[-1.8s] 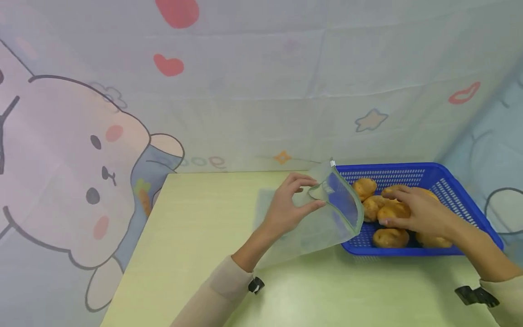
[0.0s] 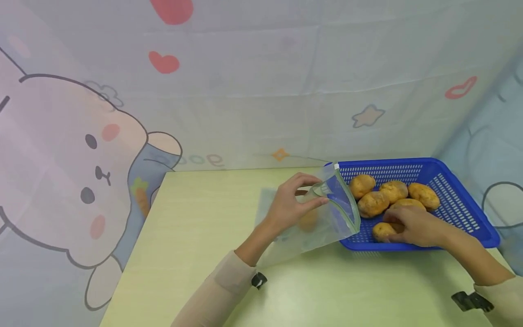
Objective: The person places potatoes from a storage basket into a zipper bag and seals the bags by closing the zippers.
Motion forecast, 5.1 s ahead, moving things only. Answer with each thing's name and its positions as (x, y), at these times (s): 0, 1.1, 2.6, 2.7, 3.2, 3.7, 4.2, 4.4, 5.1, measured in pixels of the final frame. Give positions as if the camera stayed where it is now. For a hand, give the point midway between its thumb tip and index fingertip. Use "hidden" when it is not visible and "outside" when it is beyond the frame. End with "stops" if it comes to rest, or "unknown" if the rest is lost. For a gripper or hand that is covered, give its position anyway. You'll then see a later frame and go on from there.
large oblong potato: (309, 219) (301, 223) (298, 230) (299, 230) (304, 230) hidden hidden hidden hidden
small oval potato: (387, 232) (339, 196) hidden hidden hidden hidden hidden hidden hidden
brown-patched potato: (373, 204) (373, 204) (374, 202) (373, 194) (350, 197) (313, 215) hidden hidden hidden
golden oval potato: (362, 186) (362, 186) (362, 186) (362, 186) (362, 186) (362, 186) (364, 191) (363, 193) (370, 179)
right hand: (373, 228) (338, 194) (368, 198) (369, 192) (344, 195) (348, 178) (355, 187) (355, 191) (366, 177)

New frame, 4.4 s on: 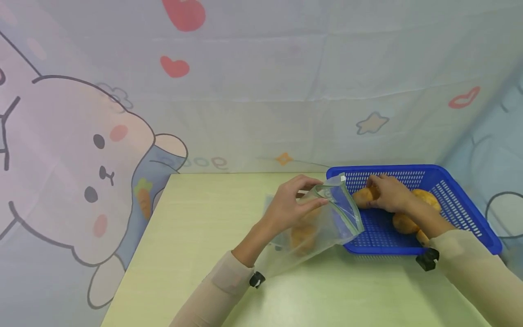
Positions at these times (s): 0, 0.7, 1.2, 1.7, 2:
golden oval potato: (366, 196) (373, 181) (346, 210) (324, 233) (322, 233)
right hand: (358, 195) (369, 182) (342, 208) (349, 206) (349, 213)

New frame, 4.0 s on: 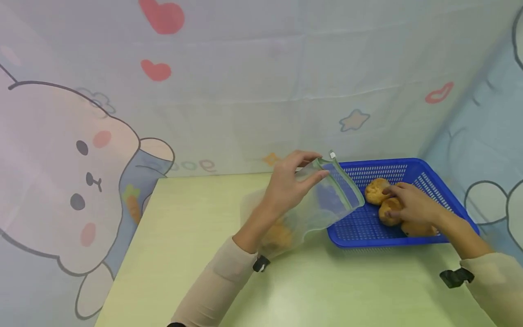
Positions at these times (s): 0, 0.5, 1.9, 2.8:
rounded yellow potato: (392, 212) (387, 209) (295, 216) hidden
plump yellow potato: (420, 229) (420, 229) (420, 229) (378, 200)
right hand: (373, 200) (373, 204) (360, 185) (367, 190)

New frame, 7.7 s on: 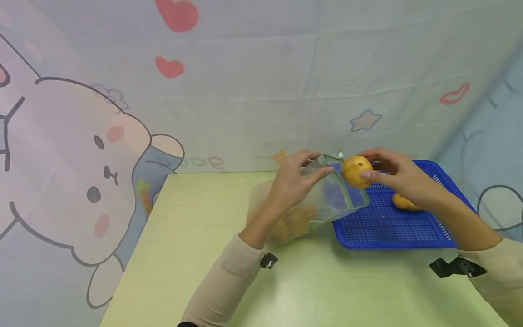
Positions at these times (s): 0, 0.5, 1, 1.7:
speckled oblong potato: (357, 172) (337, 187) hidden hidden
blemished yellow potato: (406, 202) (406, 202) (406, 203) (386, 179)
right hand: (353, 166) (344, 170) (384, 183) (377, 176)

